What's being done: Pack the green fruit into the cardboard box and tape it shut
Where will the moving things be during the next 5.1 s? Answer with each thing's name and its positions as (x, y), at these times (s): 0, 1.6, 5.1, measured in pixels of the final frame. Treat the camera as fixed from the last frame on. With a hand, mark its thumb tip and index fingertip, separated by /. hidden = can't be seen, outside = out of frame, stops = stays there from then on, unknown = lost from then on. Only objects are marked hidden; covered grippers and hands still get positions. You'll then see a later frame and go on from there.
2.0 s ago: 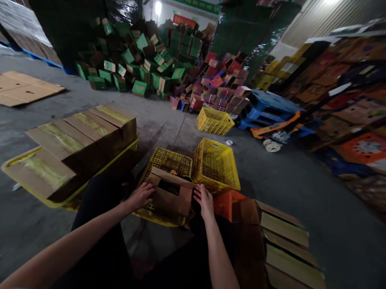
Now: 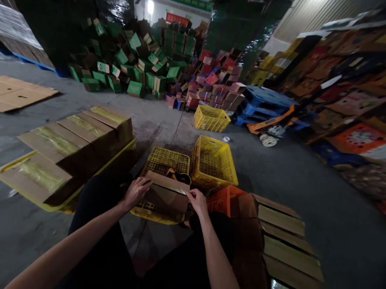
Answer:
left hand: (148, 187)/(154, 182) (154, 201)/(154, 186) (150, 179)/(145, 170)
right hand: (188, 193)/(188, 194) (187, 194)/(187, 195) (170, 192)/(180, 182)

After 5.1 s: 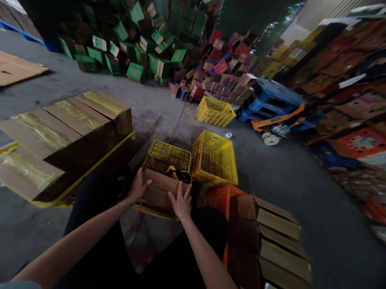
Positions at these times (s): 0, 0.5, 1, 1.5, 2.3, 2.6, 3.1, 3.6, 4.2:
left hand: (150, 178)/(145, 168) (163, 207)/(163, 185) (162, 207)/(163, 187) (164, 208)/(163, 188) (157, 188)/(155, 176) (151, 182)/(147, 171) (155, 185)/(150, 173) (164, 204)/(165, 189) (165, 204)/(165, 189)
right hand: (171, 192)/(181, 182) (169, 193)/(182, 182) (170, 195)/(182, 185) (166, 196)/(174, 184) stops

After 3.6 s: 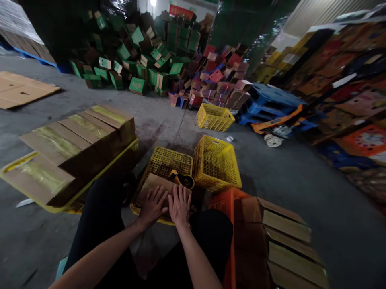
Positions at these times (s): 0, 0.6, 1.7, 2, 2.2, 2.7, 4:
left hand: (167, 207)/(167, 192) (168, 207)/(167, 192) (162, 197)/(161, 184) stops
right hand: (170, 196)/(175, 185) (170, 196)/(175, 185) (169, 196)/(175, 184) (166, 199)/(173, 186) (169, 200)/(172, 192) (168, 201)/(170, 193) (167, 205)/(174, 196)

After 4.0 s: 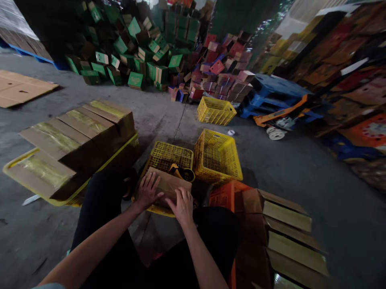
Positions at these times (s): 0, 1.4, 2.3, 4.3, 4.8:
small brown cardboard box: (165, 189) (166, 191) (168, 190) (160, 190) (158, 188)
yellow tape dispenser: (182, 173) (182, 173) (182, 173) hidden (171, 178)
left hand: (163, 192)/(160, 177) (162, 190)/(160, 177) (151, 177)/(149, 168) (165, 194)/(164, 181) (156, 182)/(159, 177)
right hand: (169, 198)/(175, 188) (168, 198)/(180, 183) (185, 188)/(190, 189) unknown

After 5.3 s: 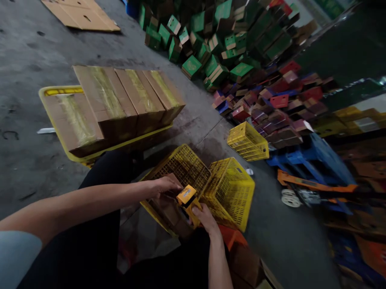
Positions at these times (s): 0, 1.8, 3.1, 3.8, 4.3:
yellow tape dispenser: (189, 205) (187, 203) (187, 203) (184, 208) (179, 203)
right hand: (191, 207)/(187, 211) (189, 206)/(185, 207) (188, 203)/(186, 209) (184, 206)/(186, 216) (177, 197)/(179, 209)

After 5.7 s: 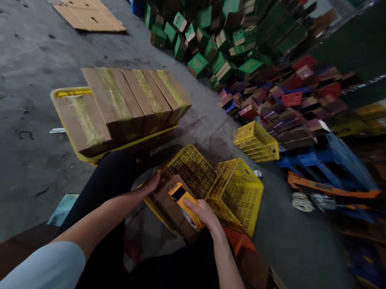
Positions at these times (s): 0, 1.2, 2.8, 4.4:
yellow tape dispenser: (186, 205) (188, 206) (203, 226) hidden
right hand: (184, 200)/(187, 211) (187, 199)/(187, 209) (204, 226)/(205, 237) unknown

